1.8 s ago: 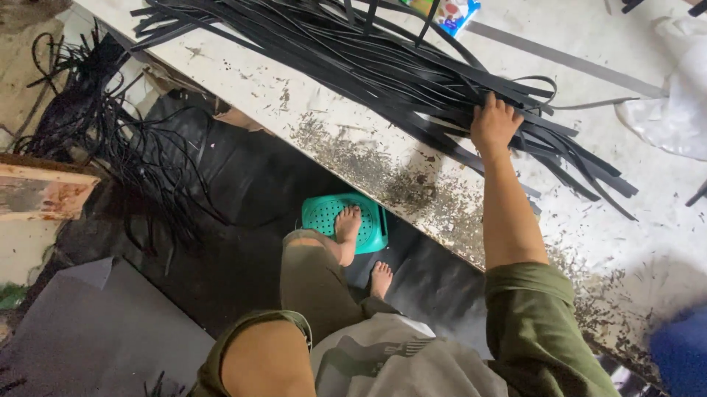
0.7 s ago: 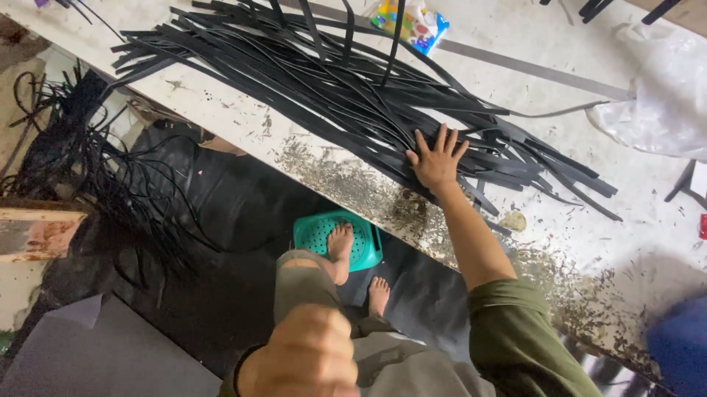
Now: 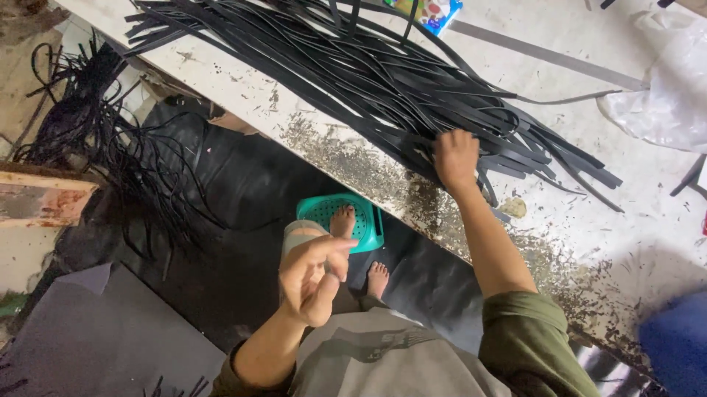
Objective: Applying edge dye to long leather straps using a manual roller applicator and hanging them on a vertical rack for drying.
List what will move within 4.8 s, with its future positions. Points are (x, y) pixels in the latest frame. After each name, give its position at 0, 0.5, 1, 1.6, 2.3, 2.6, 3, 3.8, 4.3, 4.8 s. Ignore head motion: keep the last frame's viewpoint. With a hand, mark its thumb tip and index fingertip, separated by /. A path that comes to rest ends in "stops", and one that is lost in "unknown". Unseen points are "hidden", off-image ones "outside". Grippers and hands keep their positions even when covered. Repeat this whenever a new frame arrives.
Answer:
single black leather strap: hidden hidden (405, 169) (453, 278) (495, 314) (556, 318) (665, 382) outside outside (654, 355)
left hand: (334, 274)/(357, 245) (387, 236)/(389, 228) (436, 199)/(442, 183) (481, 299)/(491, 287) (508, 342)/(518, 333) (553, 318)/(558, 307) (625, 354)/(627, 346) outside outside outside
right hand: (438, 146)/(443, 144) (443, 159)/(447, 158) (512, 172)/(515, 171) (573, 322)/(588, 327) outside outside outside outside outside (594, 365)/(580, 372)

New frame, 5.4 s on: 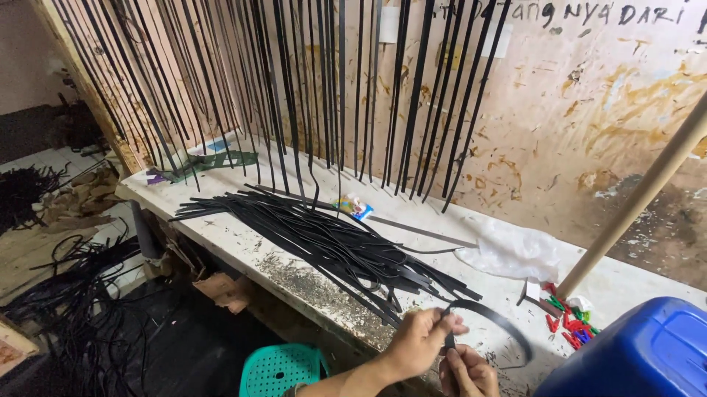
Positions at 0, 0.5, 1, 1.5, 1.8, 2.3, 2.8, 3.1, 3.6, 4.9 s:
single black leather strap: (451, 309) (462, 315) (453, 325) (440, 328) (433, 334) (399, 372) (324, 335) (313, 325) (332, 288) (321, 269)
left hand: (455, 319)/(461, 329) (467, 321)/(473, 324) (455, 336)/(463, 328) (443, 338)/(453, 328) (439, 344)/(445, 333) (402, 373)/(405, 368) (328, 346)/(330, 341) (308, 324)/(304, 342) (326, 285)/(321, 301) (320, 265)/(314, 280)
right hand: (449, 352)/(439, 362) (458, 366)/(452, 381) (447, 368)/(441, 382) (437, 371)/(432, 382) (431, 373)/(426, 392) outside (363, 345)/(360, 350) (351, 306)/(351, 303) (353, 311)/(360, 301) (339, 297)/(343, 289)

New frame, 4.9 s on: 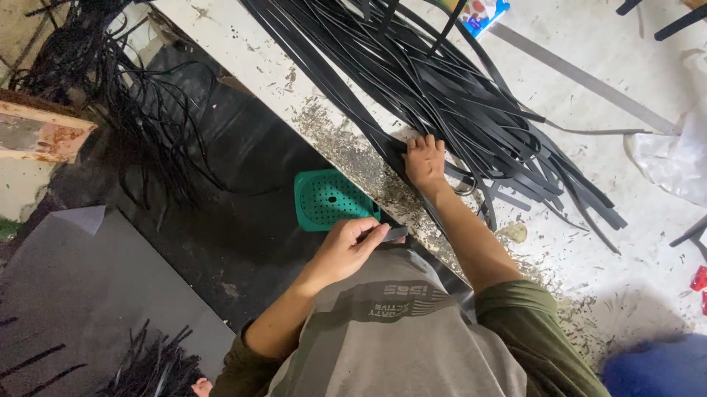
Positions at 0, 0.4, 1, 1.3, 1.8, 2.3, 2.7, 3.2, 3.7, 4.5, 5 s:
single black leather strap: (391, 234) (391, 232) (383, 232) (385, 236) (385, 237) (386, 240) (391, 243) (397, 242) (408, 253) (409, 252) hidden
small bunch of black leather straps: hidden hidden hidden hidden hidden (366, 147) (366, 147) (385, 170) (407, 199) (414, 202) (423, 198)
left hand: (390, 228)/(378, 252) (386, 228)/(376, 249) (378, 228)/(370, 249) (375, 232)/(367, 251) (376, 234)/(367, 254) (378, 237)/(371, 257) (382, 237)/(372, 257) (389, 232)/(403, 223) (403, 242)/(416, 237) (402, 241)/(414, 238) (427, 219)/(440, 206)
right hand: (404, 158)/(410, 147) (404, 160)/(414, 157) (505, 146)/(540, 147) (496, 136)/(512, 144) (410, 175)/(414, 168) (431, 173)/(444, 167) (433, 183)/(439, 181) (416, 204)/(412, 199) (496, 201)/(496, 201) (453, 184)/(467, 175) (443, 228)/(446, 201)

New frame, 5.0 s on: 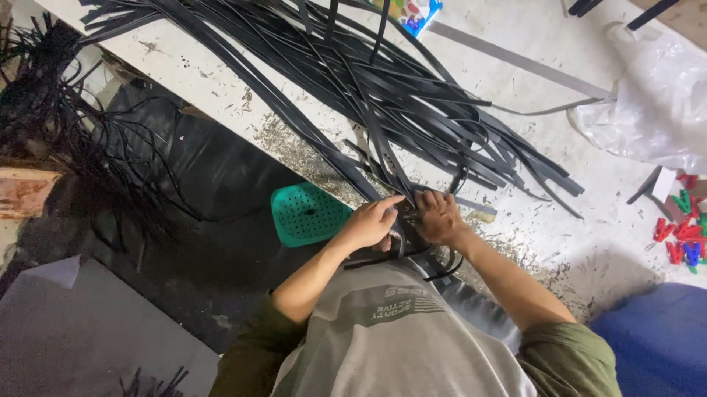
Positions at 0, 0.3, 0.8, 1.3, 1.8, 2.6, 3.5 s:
large bundle of black leather straps: (359, 79) (352, 71) (338, 58) (335, 66) (330, 59) (349, 71) (375, 87)
small bunch of black leather straps: (381, 193) (378, 172) (365, 155) (359, 155) (354, 153) (342, 128) (308, 102)
left hand: (393, 215)/(405, 201) (410, 184)/(418, 167) (391, 175)/(390, 157) (387, 165)/(378, 143) (386, 166)/(376, 141) (389, 135)/(389, 103) (325, 108)/(308, 78)
right hand: (416, 222)/(415, 196) (418, 160)/(428, 112) (411, 165)/(423, 97) (414, 143)/(431, 127) (442, 163)/(453, 145) (445, 186)/(462, 171) (507, 242)/(523, 237)

